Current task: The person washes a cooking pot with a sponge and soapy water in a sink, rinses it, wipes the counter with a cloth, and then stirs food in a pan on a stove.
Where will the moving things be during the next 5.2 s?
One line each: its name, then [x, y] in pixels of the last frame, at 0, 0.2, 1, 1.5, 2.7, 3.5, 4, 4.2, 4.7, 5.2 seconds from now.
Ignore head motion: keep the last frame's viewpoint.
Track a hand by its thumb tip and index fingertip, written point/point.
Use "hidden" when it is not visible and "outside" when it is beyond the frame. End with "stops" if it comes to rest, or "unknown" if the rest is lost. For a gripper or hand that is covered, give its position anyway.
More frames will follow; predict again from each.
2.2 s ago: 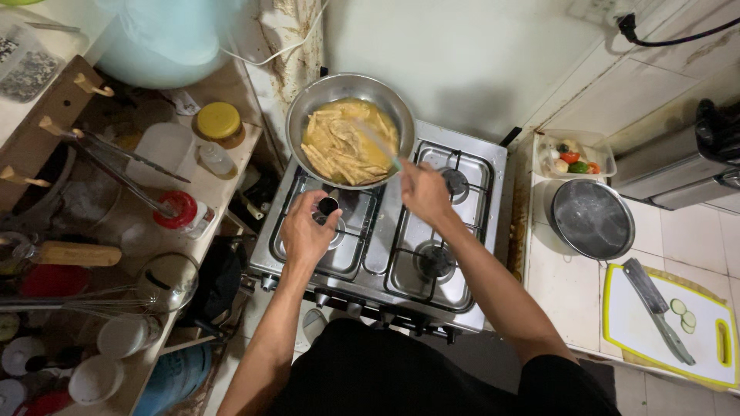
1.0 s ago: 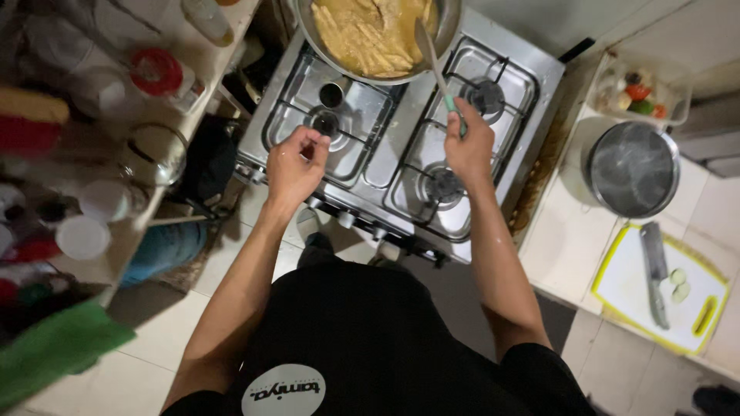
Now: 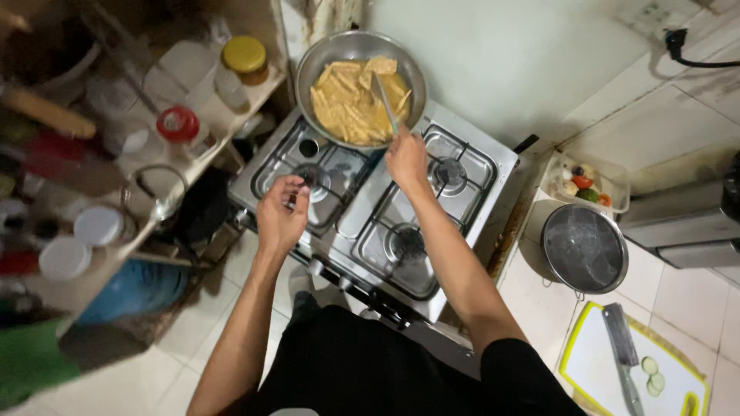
spatula with mint green handle: [388, 111] [407, 113] [399, 108] [388, 110] [395, 142] [354, 118] [395, 105] [392, 106] [373, 112] [377, 102]
left hand: [305, 188]/[300, 181] [292, 173]/[288, 167] [307, 174]/[300, 155] stops
right hand: [395, 146]/[398, 127] [414, 145]/[418, 129] [406, 137]/[413, 119] [408, 134]/[404, 120] [408, 173]/[408, 160] [376, 163]/[377, 129] [405, 136]/[407, 114] [409, 137]/[408, 116] [400, 147]/[396, 119] [392, 137]/[393, 109]

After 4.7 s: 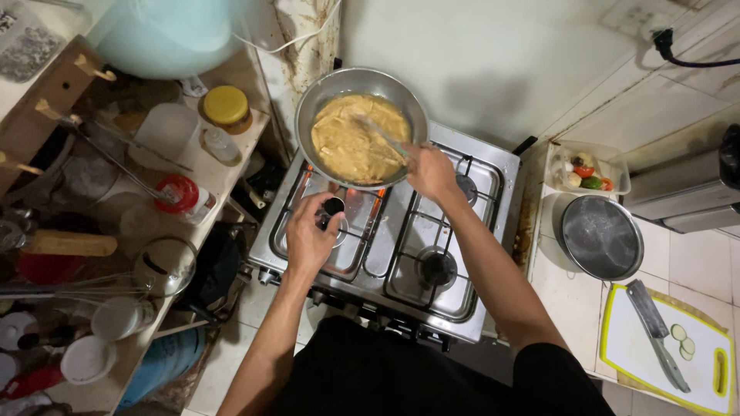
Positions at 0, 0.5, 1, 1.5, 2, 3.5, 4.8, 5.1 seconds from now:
spatula with mint green handle: [388, 140] [389, 129] [390, 142] [425, 166] [467, 207] [728, 331] hidden hidden
left hand: [343, 215]/[330, 194] [343, 216]/[330, 195] [343, 215]/[331, 195] [336, 208]/[326, 193] [381, 217]/[381, 207] outside outside outside
right hand: [415, 165]/[404, 140] [404, 157]/[399, 131] [408, 169]/[403, 144] [431, 199]/[436, 179] [458, 244]/[457, 236] outside outside outside

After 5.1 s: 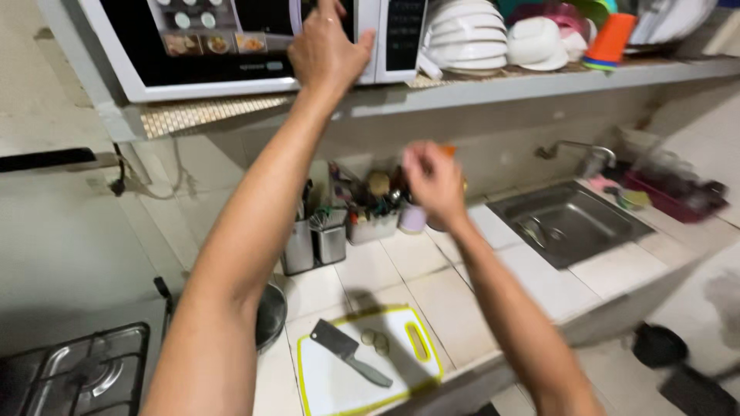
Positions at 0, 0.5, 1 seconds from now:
microwave door: [225, 40] outside outside
left hand: [371, 32]/[338, 10] [392, 15]/outside outside
right hand: [409, 162]/[409, 156] [391, 35]/[389, 32] [384, 24]/[380, 15]

